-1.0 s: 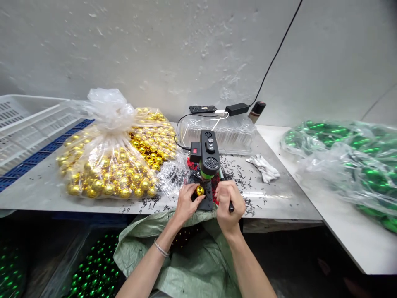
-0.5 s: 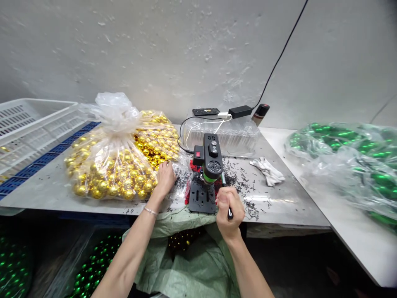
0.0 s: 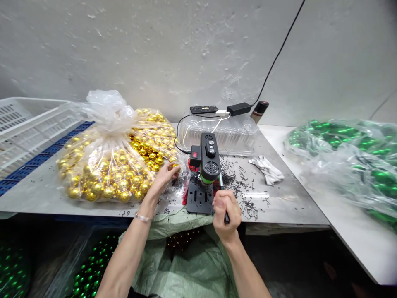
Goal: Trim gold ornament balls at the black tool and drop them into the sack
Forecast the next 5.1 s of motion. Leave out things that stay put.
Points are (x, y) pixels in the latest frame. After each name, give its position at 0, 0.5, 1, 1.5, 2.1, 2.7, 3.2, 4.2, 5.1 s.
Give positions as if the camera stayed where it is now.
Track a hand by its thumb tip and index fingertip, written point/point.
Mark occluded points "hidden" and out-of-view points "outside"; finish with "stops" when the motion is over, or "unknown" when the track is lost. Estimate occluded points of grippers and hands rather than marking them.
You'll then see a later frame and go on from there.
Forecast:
gold ornament ball: (173, 166) (195, 186) (202, 190) (202, 188) (202, 192) (191, 253) hidden hidden hidden
gold ornament ball: hidden hidden hidden hidden hidden hidden (175, 174) (201, 191) (202, 191)
left hand: (180, 167)/(179, 166) (197, 189)/(196, 183) (202, 195)/(201, 187) (205, 196)/(202, 188) (204, 194)/(202, 187) (169, 172)/(167, 168) (181, 176)/(180, 168) (203, 194)/(202, 188) (205, 195)/(202, 188)
right hand: (220, 199)/(214, 210) (219, 199)/(215, 211) (218, 202)/(215, 212) (217, 209)/(211, 215) (219, 204)/(213, 213) (221, 196)/(215, 208) (221, 198)/(215, 209) (219, 200)/(214, 211) (216, 208)/(211, 213)

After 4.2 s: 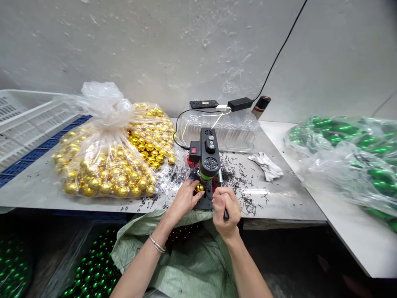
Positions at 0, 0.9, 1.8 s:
left hand: (201, 190)/(200, 184) (203, 191)/(201, 184) (175, 163)/(176, 159)
right hand: (217, 196)/(212, 207) (215, 204)/(209, 209) (219, 194)/(213, 205)

